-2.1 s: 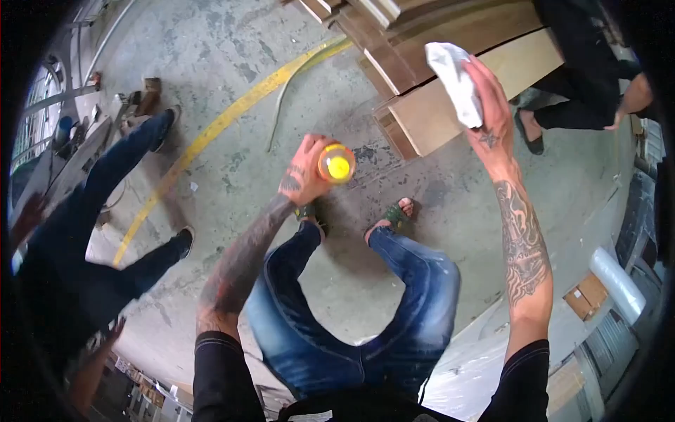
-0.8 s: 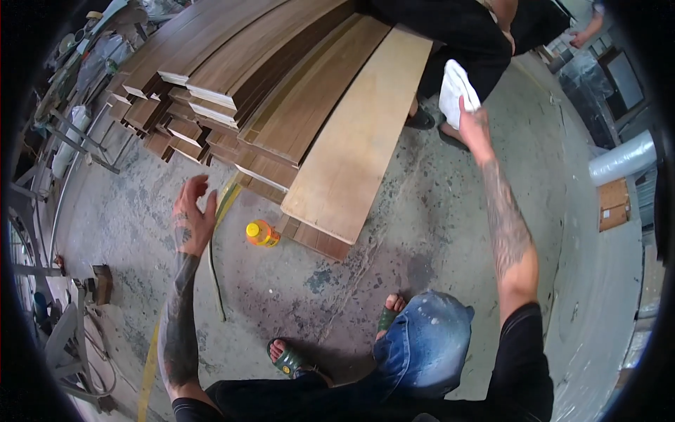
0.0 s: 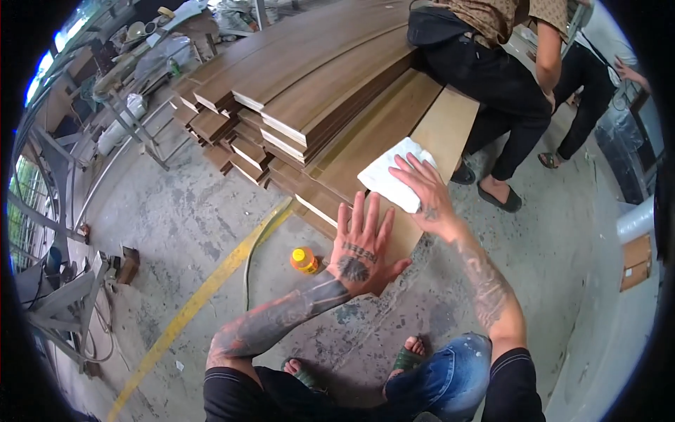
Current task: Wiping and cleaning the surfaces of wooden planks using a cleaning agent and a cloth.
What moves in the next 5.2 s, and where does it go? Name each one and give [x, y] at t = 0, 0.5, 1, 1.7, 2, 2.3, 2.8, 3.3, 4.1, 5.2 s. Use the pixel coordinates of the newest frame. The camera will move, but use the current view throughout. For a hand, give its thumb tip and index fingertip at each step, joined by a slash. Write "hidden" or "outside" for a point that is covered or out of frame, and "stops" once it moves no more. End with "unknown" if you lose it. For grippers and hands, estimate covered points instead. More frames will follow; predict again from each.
left hand: [407, 261]/[388, 207] [405, 272]/[394, 220] [394, 305]/[408, 276] [398, 277]/[422, 249] [397, 281]/[417, 253] [396, 280]/[416, 252] [398, 285]/[414, 258] [399, 287]/[412, 259] [404, 277]/[418, 254] [379, 229]/[403, 222]
right hand: [410, 197]/[396, 170] [405, 193]/[390, 166] [408, 201]/[392, 168] [412, 203]/[396, 169] [406, 205]/[393, 170] [409, 204]/[393, 170] [402, 204]/[392, 171] [399, 215]/[391, 170] [400, 205]/[391, 171] [398, 204]/[391, 170]

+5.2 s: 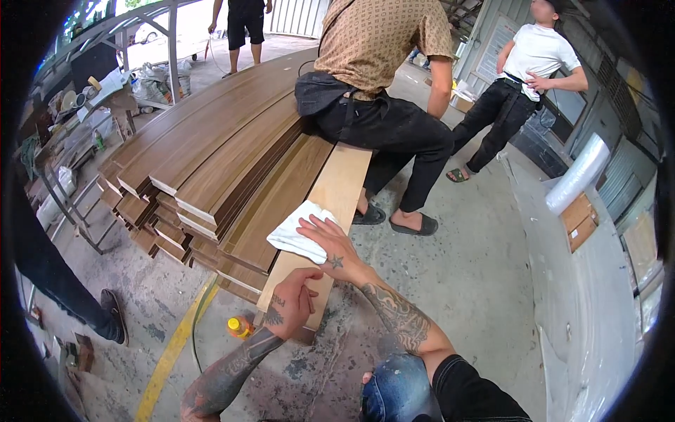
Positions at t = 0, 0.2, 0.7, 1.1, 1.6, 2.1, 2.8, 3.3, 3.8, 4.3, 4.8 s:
left hand: [298, 285]/[318, 275] [297, 292]/[320, 281] [306, 294]/[325, 287] [332, 309]/[341, 298] [343, 303]/[346, 293] [341, 309]/[346, 295] [332, 309]/[338, 299] [333, 308]/[339, 298] [332, 309]/[338, 299] [333, 309]/[339, 299] [337, 316]/[342, 304]
right hand: [314, 259]/[300, 230] [316, 259]/[299, 229] [316, 263]/[301, 229] [317, 257]/[305, 230] [327, 246]/[311, 225] [322, 249]/[310, 226] [316, 256]/[302, 227] [318, 255]/[303, 226] [314, 253]/[303, 227] [315, 254]/[304, 228] [319, 248]/[301, 226]

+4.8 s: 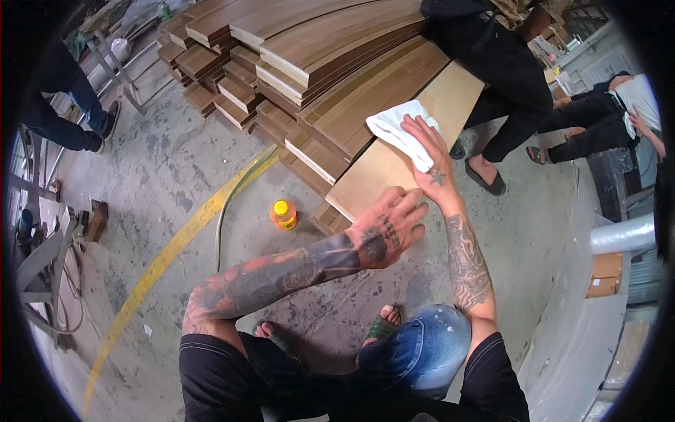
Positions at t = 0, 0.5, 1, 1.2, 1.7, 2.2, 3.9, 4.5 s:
white folded cloth: [403, 132] [394, 131] [414, 130] [404, 132] [352, 346] [367, 176] [392, 180] [395, 181]
left hand: [404, 240]/[414, 228] [402, 241]/[408, 232] [370, 230]/[408, 211] [374, 271]/[403, 235] [273, 201]/[268, 163] [282, 222]/[266, 177] [368, 215]/[357, 172] [309, 166]/[305, 160]
right hand: [411, 158]/[404, 125] [399, 168]/[399, 128] [420, 151]/[419, 122] [415, 149]/[406, 123] [380, 346]/[334, 328] [370, 221]/[357, 169] [391, 214]/[384, 173] [395, 213]/[386, 171]

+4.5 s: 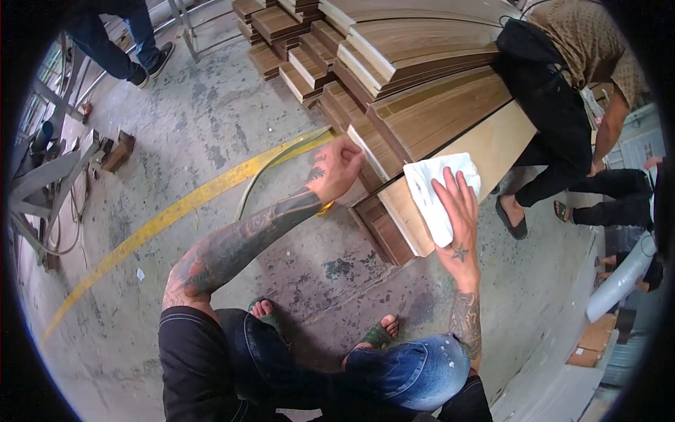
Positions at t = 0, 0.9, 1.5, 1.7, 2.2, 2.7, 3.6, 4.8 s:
white folded cloth: [441, 193] [444, 194] [445, 196] [455, 197] stops
left hand: [358, 156]/[355, 149] [386, 180]/[379, 180] [372, 164]/[367, 165] [319, 114]/[321, 120] [310, 103]/[312, 103] [316, 105]/[318, 106] [310, 104]/[305, 101] [313, 103]/[302, 102]

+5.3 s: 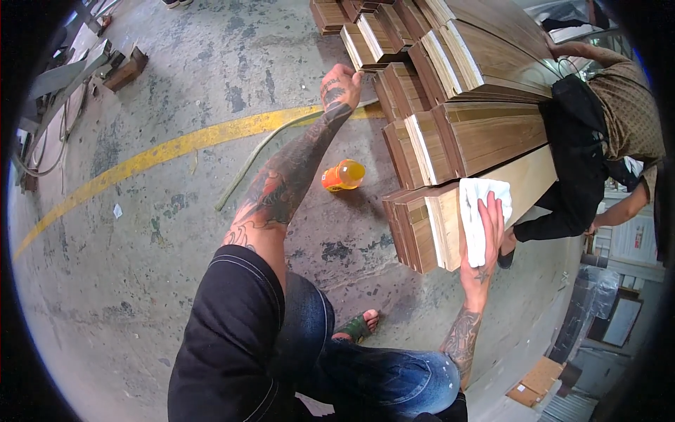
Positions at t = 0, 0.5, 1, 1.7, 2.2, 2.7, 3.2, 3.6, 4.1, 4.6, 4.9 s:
orange bottle with yellow cap: [343, 175] [343, 175] [343, 175] [343, 175] [343, 175] [343, 175] [343, 175] [343, 175] [343, 175] [343, 175] [358, 189]
white folded cloth: [484, 215] [482, 213] [482, 215] [481, 214] [478, 214] [475, 214] [472, 211] [464, 206] [498, 266] [522, 224] [511, 226]
left hand: [363, 74]/[352, 74] [383, 87]/[367, 86] [383, 89]/[371, 77] [380, 88]/[370, 88] [372, 91]/[380, 105] [373, 86]/[379, 100] [370, 87]/[375, 102] [360, 83]/[349, 87] [417, 217]/[401, 190] [397, 177]/[395, 166] [366, 204]/[360, 179]
right hand: [465, 231]/[482, 201] [467, 232]/[483, 202] [465, 232]/[481, 201] [464, 235]/[481, 201] [461, 236]/[478, 202] [457, 236]/[475, 201] [448, 243]/[475, 202] [441, 240]/[467, 200] [504, 272]/[497, 254] [535, 248]/[528, 225] [517, 240]/[516, 224]

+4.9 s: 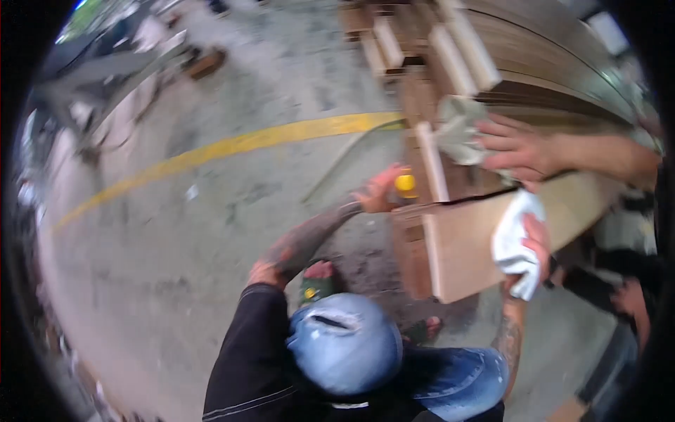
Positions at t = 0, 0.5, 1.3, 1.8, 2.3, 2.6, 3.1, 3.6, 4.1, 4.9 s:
orange bottle with yellow cap: [403, 185] [304, 177] [242, 199] hidden hidden hidden hidden hidden hidden hidden
white folded cloth: [519, 242] [513, 237] [548, 274] [533, 265] [524, 259] [516, 256] stops
left hand: [407, 200]/[404, 175] [314, 187]/[304, 168] [267, 173]/[270, 159] [371, 227]/[384, 177] [425, 265]/[455, 196] [423, 275]/[459, 202] [427, 246]/[441, 181] [417, 208]/[411, 177] [418, 209]/[414, 180] [343, 170]/[355, 183]
right hand: [520, 258]/[528, 242] [505, 247]/[518, 245] [547, 279]/[553, 262] [534, 282]/[539, 266] [524, 274]/[523, 257] [507, 260]/[515, 245] [509, 261]/[515, 245] [505, 257]/[510, 244] stops

